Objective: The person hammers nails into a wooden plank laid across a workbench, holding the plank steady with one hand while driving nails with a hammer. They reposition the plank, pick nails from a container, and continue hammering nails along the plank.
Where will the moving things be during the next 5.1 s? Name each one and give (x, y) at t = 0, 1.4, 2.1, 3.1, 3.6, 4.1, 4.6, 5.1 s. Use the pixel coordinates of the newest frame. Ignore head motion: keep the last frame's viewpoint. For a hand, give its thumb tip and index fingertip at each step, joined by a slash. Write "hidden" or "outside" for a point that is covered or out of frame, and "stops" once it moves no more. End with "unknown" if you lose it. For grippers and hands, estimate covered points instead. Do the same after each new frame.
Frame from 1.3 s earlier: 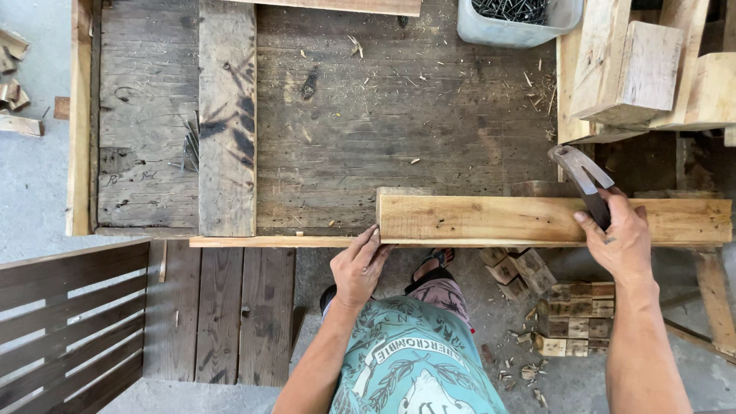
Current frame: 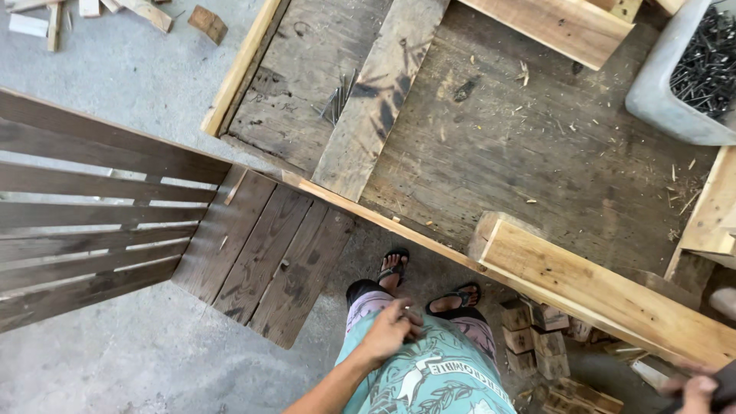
claw hammer with black handle: (715, 385) (552, 375) (577, 381) (601, 363) (584, 351) (580, 324) (504, 338) (509, 345)
long light wooden plank: (609, 293) (609, 293) (609, 293) (609, 293) (609, 293) (619, 304) stops
steel nail: hidden hidden (537, 257) (531, 272) stops
left hand: (410, 323)/(415, 304) (484, 264)/(484, 257) (527, 259)/(528, 252) (519, 271)/(531, 265) (521, 242)/(521, 204) (524, 242)/(524, 217) stops
right hand: (689, 355)/(686, 355) (529, 389)/(531, 382) (548, 394)/(548, 381) (561, 373)/(581, 367) (554, 372)/(569, 363) (557, 360)/(581, 350) (521, 359)/(531, 347) (521, 374)/(530, 346)

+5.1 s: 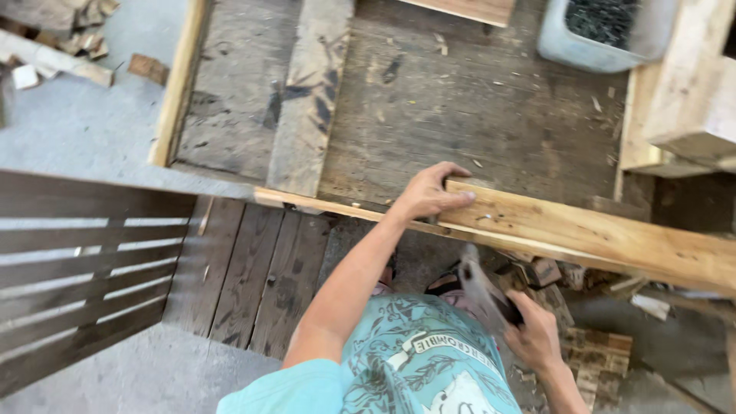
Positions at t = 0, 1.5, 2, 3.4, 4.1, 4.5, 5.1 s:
claw hammer with black handle: (489, 297) (496, 306) (495, 303) outside (635, 330) outside (559, 265)
long light wooden plank: (592, 236) (614, 239) (613, 239) (606, 238) stops
left hand: (472, 198)/(467, 174) (464, 193)/(435, 200) (464, 193)/(434, 201) (467, 199)/(448, 168) (466, 197)/(449, 171) (467, 195)/(451, 169) (433, 182)/(429, 166)
right hand: (506, 321)/(507, 293) (506, 272)/(494, 274) (504, 264)/(493, 264) (652, 359)/(653, 341) (669, 354)/(678, 318) (660, 338)/(673, 312) (531, 295)/(540, 293)

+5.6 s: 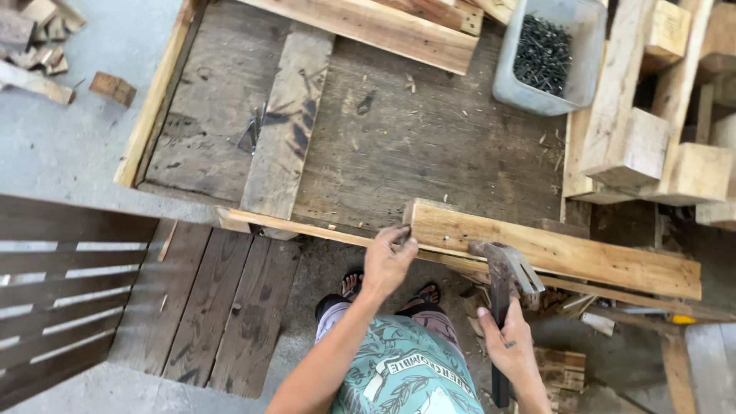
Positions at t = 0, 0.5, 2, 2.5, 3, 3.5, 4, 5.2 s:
claw hammer with black handle: (501, 293) (516, 341) (504, 331) (503, 311) (475, 272) (619, 347) (535, 309) (485, 282)
left hand: (413, 238)/(407, 226) (427, 203)/(420, 199) (408, 238)/(395, 225) (410, 214)/(400, 199) (413, 207)/(408, 193) (414, 205)/(409, 193) (414, 206)/(409, 192) (375, 214)/(369, 197)
right hand: (482, 310)/(494, 303) (510, 334)/(502, 337) (486, 353)/(492, 348) (493, 340)/(494, 337) (467, 297)/(484, 309) (540, 322)/(550, 310) (569, 333)/(580, 320) (464, 301)/(474, 295)

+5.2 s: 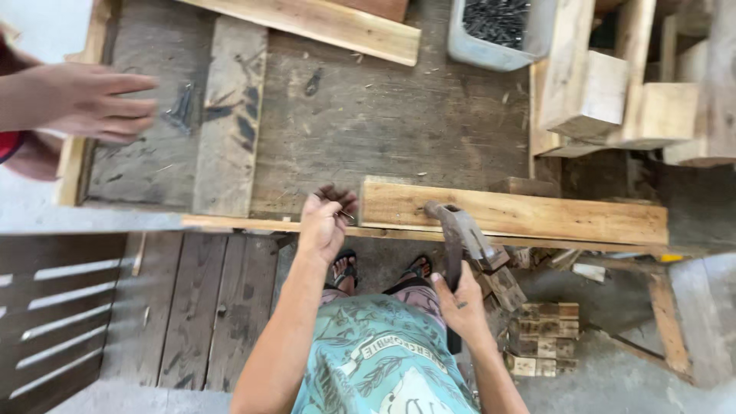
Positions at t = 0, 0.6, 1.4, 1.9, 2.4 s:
claw hammer with black handle: (457, 253) (475, 241) (558, 191) (564, 190) (564, 189)
long light wooden plank: (515, 214) (515, 214) (527, 218) (546, 217) (536, 217)
left hand: (338, 200)/(330, 182) (339, 185)/(339, 172) (376, 183)/(371, 176) (379, 180)/(376, 170) (390, 187)/(393, 173)
right hand: (437, 275)/(447, 268) (460, 264)/(471, 258) (552, 212)/(575, 197) stops

